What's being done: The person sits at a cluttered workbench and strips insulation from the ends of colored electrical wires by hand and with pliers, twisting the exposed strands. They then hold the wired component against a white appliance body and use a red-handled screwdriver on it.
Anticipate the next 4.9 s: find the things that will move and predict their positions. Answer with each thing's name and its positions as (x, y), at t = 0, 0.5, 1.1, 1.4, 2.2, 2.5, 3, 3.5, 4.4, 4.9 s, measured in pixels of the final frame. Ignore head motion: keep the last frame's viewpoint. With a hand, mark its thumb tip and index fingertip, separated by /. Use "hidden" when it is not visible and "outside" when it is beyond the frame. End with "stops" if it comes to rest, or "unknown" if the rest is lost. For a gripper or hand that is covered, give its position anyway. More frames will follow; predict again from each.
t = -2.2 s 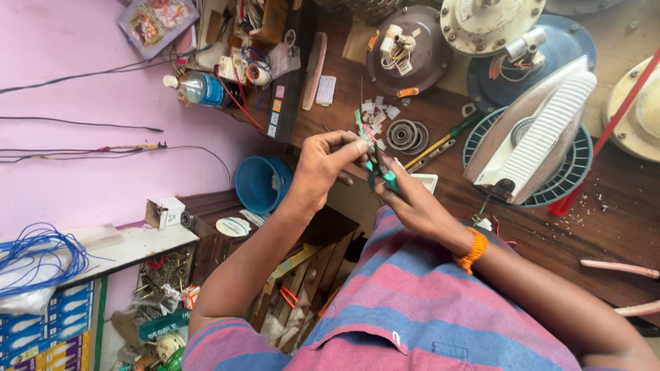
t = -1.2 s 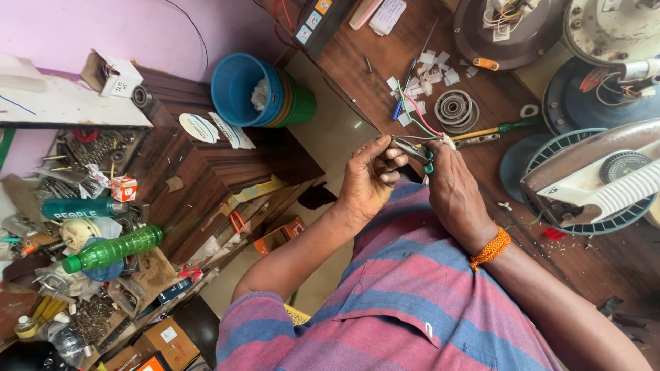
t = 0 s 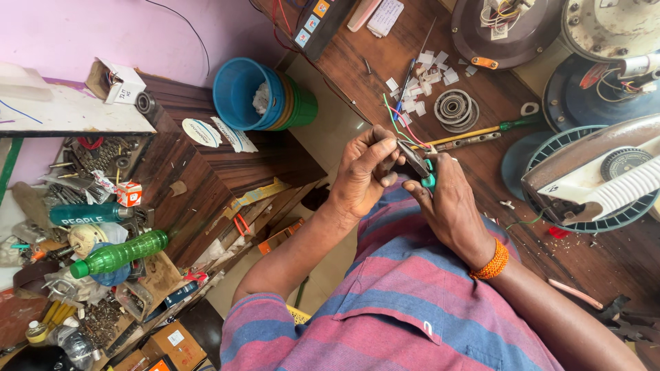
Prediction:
green-handled pliers: (422, 170) (429, 174) (429, 185) (423, 184) (417, 185) (422, 187) (419, 186) (415, 185) (415, 183) (408, 181)
power cord with colored wires and white cover: (427, 147) (433, 143) (427, 147) (428, 148) (424, 137) (426, 146) (426, 140) (422, 136) (420, 138) (405, 140)
left hand: (390, 143)/(387, 146) (396, 143)/(395, 148) (389, 148)/(395, 146) (392, 157)/(395, 152) (382, 151)/(384, 156) (379, 153)/(385, 160) (384, 156)/(390, 157) (384, 156)/(387, 156) (383, 158)/(385, 156) (376, 159)/(377, 155)
right hand: (405, 186)/(428, 165) (415, 184)/(420, 163) (424, 202)/(416, 171) (418, 201)/(412, 164) (414, 204)/(417, 197) (417, 207)/(410, 196) (416, 205)/(420, 195) (413, 204)/(427, 195) (411, 199)/(429, 187) (397, 194)/(407, 179)

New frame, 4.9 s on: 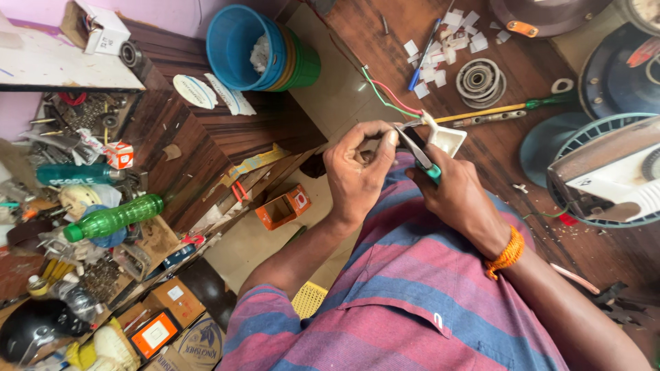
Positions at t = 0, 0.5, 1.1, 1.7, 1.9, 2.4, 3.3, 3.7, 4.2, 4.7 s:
green-handled pliers: (426, 164) (433, 171) (429, 162) outside (606, 276) (650, 264) (632, 267) stops
power cord with colored wires and white cover: (426, 118) (437, 104) (446, 105) (445, 108) (456, 106) (483, 121) (489, 182) (474, 176) (475, 169) (448, 172)
left hand: (392, 138)/(393, 133) (385, 114)/(395, 116) (392, 117)/(401, 121) (385, 111)/(390, 113) (394, 115)/(395, 112) (422, 127)/(421, 122) (481, 219)/(498, 194) (459, 181)/(459, 178) (447, 175)/(463, 162) (431, 171)/(439, 161)
right hand: (409, 175)/(421, 159) (426, 189)/(417, 149) (421, 179)/(414, 140) (646, 295)/outside (591, 261)/outside (633, 250)/(653, 245) (459, 212)/(467, 199) (450, 201)/(453, 189) (443, 188)/(449, 174) outside/(640, 282)

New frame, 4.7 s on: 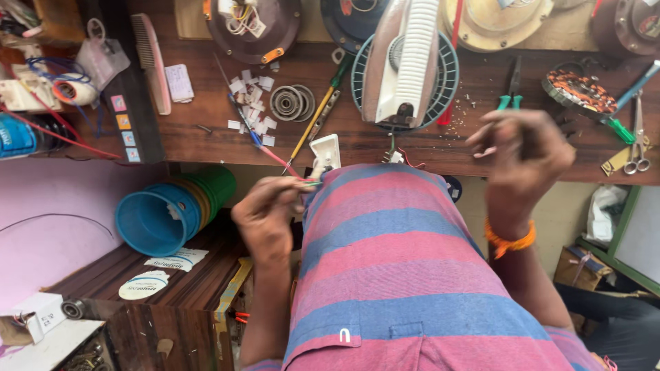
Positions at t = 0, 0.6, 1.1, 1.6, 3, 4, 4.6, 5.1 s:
power cord with colored wires and white cover: (311, 177) (363, 167) (359, 177) (381, 185) (388, 174) (389, 173) (391, 176) (390, 170)
left hand: (298, 189)/(298, 177) (372, 171)/(376, 162) (324, 156)/(328, 150) (385, 145)/(384, 147) (379, 139)/(379, 144) (382, 133)/(380, 139) (384, 135)/(382, 141) (386, 129)/(382, 136)
right hand: (504, 117)/(490, 121) (473, 128)/(458, 132) (404, 172)/(404, 160) (424, 178)/(424, 167) (434, 167)/(439, 160) (432, 172)/(437, 168) (435, 179)/(437, 175) (458, 173)/(448, 152)

